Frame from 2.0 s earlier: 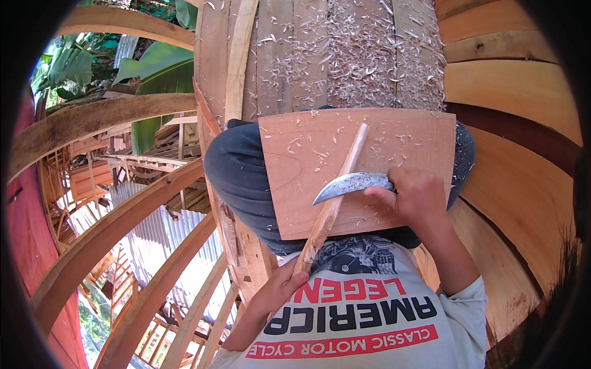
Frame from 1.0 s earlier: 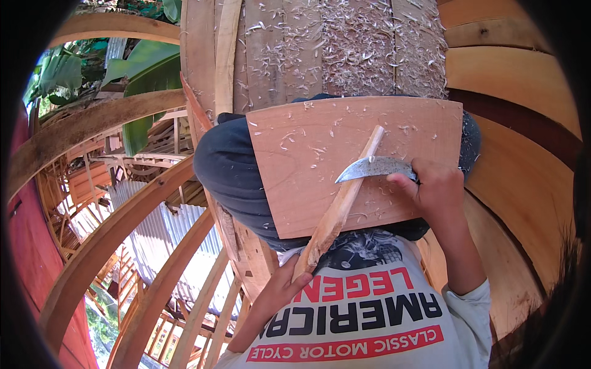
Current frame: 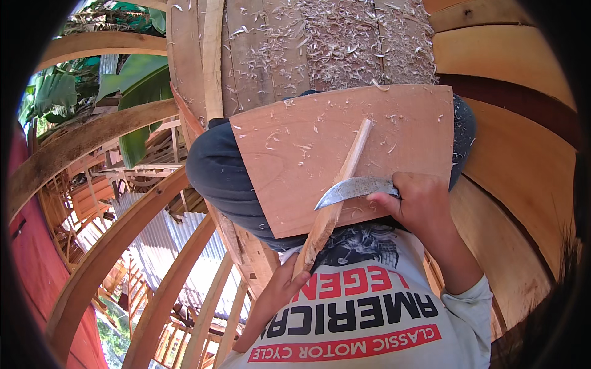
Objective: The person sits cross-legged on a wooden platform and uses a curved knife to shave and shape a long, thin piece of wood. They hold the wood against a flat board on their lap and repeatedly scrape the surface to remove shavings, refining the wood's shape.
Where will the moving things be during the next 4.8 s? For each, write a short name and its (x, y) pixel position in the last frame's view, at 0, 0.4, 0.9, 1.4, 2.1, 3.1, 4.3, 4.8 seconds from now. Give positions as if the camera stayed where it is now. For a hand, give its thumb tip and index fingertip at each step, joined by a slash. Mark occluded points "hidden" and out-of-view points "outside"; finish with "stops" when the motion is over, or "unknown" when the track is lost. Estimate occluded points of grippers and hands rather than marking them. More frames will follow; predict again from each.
curved knife with wooden handle: (366, 185) (401, 155) (431, 89) (363, 178) (370, 145) (377, 122) (338, 187) (348, 165)
long tapered carved wood piece: (323, 223) (328, 223) (327, 226) (325, 219) (323, 213) (318, 225) (307, 225) (313, 222)
left hand: (310, 271)/(308, 251) (310, 269)/(309, 251) (307, 269)/(313, 252) (302, 261)/(314, 255) (299, 255)/(315, 259) (301, 257)/(318, 256) (279, 262)/(303, 262) (287, 257)/(310, 255)
right hand: (374, 191)/(403, 189) (405, 166)/(431, 174) (427, 115)/(448, 133) (370, 187)/(402, 183) (374, 157)/(409, 153) (383, 134)/(412, 134) (348, 200)/(378, 191) (350, 178)/(385, 169)

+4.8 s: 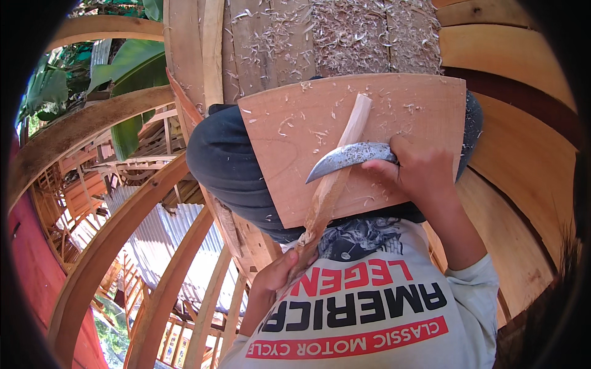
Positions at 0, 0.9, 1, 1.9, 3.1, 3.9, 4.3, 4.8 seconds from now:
curved knife with wooden handle: (361, 153) (381, 102) (380, 104) (423, 118) (377, 136) (398, 104) (371, 182) (410, 74)
long tapered carved wood piece: (319, 212) (319, 211) (317, 212) (308, 200) (319, 212) (320, 218) stops
left hand: (295, 249)/(315, 246) (298, 245)/(319, 242) (297, 245)/(319, 242) (316, 254)/(294, 225) (319, 261)/(308, 244) stops
right hand: (364, 166)/(398, 158) (386, 116)/(417, 109) (386, 116)/(416, 108) (417, 141)/(427, 148) (399, 147)/(408, 138) (418, 126)/(428, 121) (395, 186)/(404, 175) (429, 100)/(436, 97)

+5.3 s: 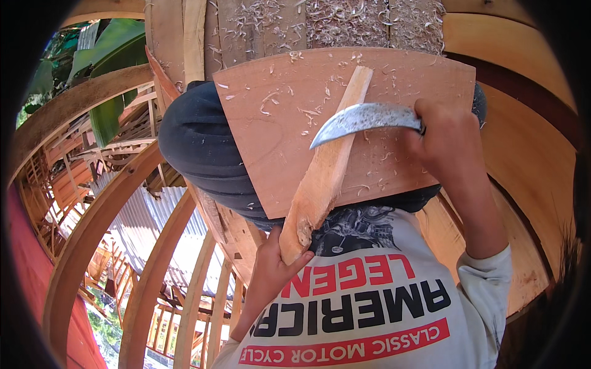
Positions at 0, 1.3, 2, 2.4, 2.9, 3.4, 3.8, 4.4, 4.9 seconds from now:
curved knife with wooden handle: (377, 115) (354, 133) (429, 50) (453, 110) (493, 121) (513, 123) (530, 118) (434, 117) (347, 155)
long tapered carved wood piece: (308, 208) (294, 192) (304, 192) (291, 147) (439, 98) (467, 76) (479, 103) (294, 182) (292, 190)
left hand: (311, 253)/(292, 233) (300, 242)/(286, 223) (309, 239)/(279, 221) (319, 223)/(261, 209) (426, 203)/(333, 162) (449, 200)/(322, 119) (457, 204)/(351, 130) (307, 239)/(260, 230) (304, 242)/(262, 237)
right hand: (405, 131)/(415, 121) (394, 134)/(402, 128) (442, 78)/(441, 76) (440, 121)/(440, 133) (464, 131)/(464, 148) (484, 134)/(481, 149) (503, 125)/(491, 142) (418, 139)/(414, 147) (373, 173)/(391, 173)

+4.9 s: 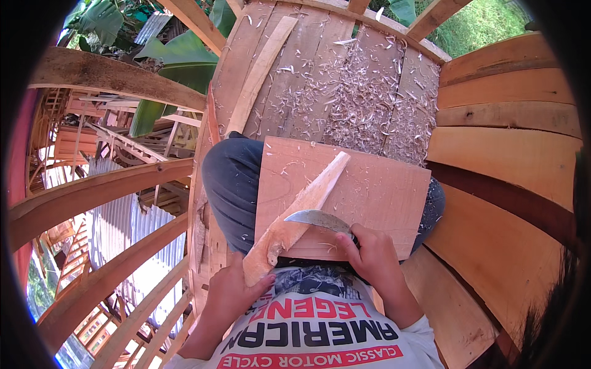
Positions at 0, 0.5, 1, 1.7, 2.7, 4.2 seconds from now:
curved knife with wooden handle: (325, 220) (329, 219) (326, 221) (365, 179) (369, 192) (388, 223)
long tapered carved wood piece: (278, 238) (279, 240) (277, 245) (277, 246) (280, 245) (353, 192)
left hand: (274, 278)/(242, 266) (272, 278)/(247, 264) (272, 280)/(249, 266) (273, 280)/(253, 265) (274, 279)/(257, 263) (312, 218)/(276, 167)
right hand: (339, 236)/(354, 242) (340, 226)/(364, 229) (338, 228)/(363, 233) (366, 195)/(388, 202) (376, 201)/(397, 212) (377, 247)/(375, 243)

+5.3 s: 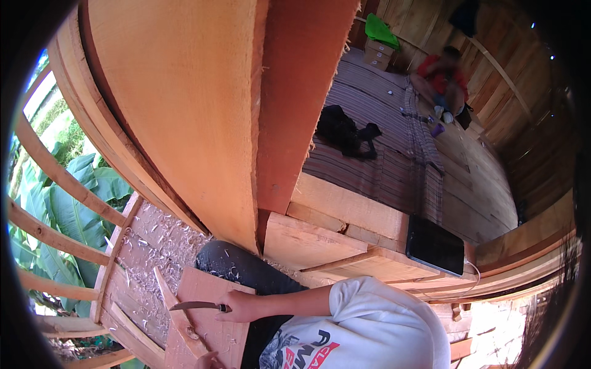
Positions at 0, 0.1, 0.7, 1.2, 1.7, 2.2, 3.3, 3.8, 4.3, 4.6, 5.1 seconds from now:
curved knife with wooden handle: (203, 305) (202, 307) (208, 300) (204, 301) (204, 301) (207, 301) (219, 295) (205, 299) (206, 309) (203, 321) (207, 325)
long tapered carved wood piece: (188, 332) (188, 332) (188, 332) (188, 332) (188, 332) (188, 332) (188, 332) (195, 337) (197, 335) (196, 344) (207, 355)
left hand: outside/(216, 357) outside/(256, 349) outside outside/(175, 366) (303, 336)/(316, 300) (277, 354)/(282, 331) unknown
right hand: (218, 320)/(226, 313) (216, 321)/(223, 314) (219, 315)/(224, 309) (219, 317)/(225, 311) (218, 314)/(222, 308) (221, 312)/(225, 304) (229, 311)/(239, 308) (223, 308)/(222, 299) (226, 316)/(224, 308) (222, 325)/(222, 316) (211, 325)/(223, 308)

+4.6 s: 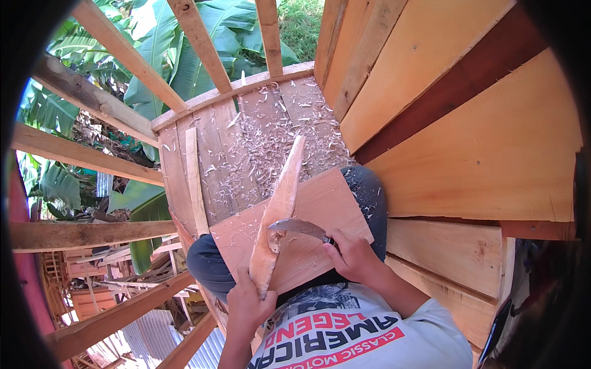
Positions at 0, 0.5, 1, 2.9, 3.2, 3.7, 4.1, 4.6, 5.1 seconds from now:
curved knife with wooden handle: (307, 228) (312, 236) (358, 154) (340, 236) stops
long tapered carved wood piece: (269, 238) (273, 258) (292, 268) (278, 242) (276, 245) (278, 255) stops
left hand: (268, 291)/(251, 275) (281, 299)/(259, 290) (296, 311)/(275, 300) (259, 281)/(238, 268) (258, 278)/(239, 267) (265, 279)/(246, 263) stops
right hand: (325, 247)/(330, 239) (323, 242)/(345, 236) (361, 168)/(374, 184) unknown

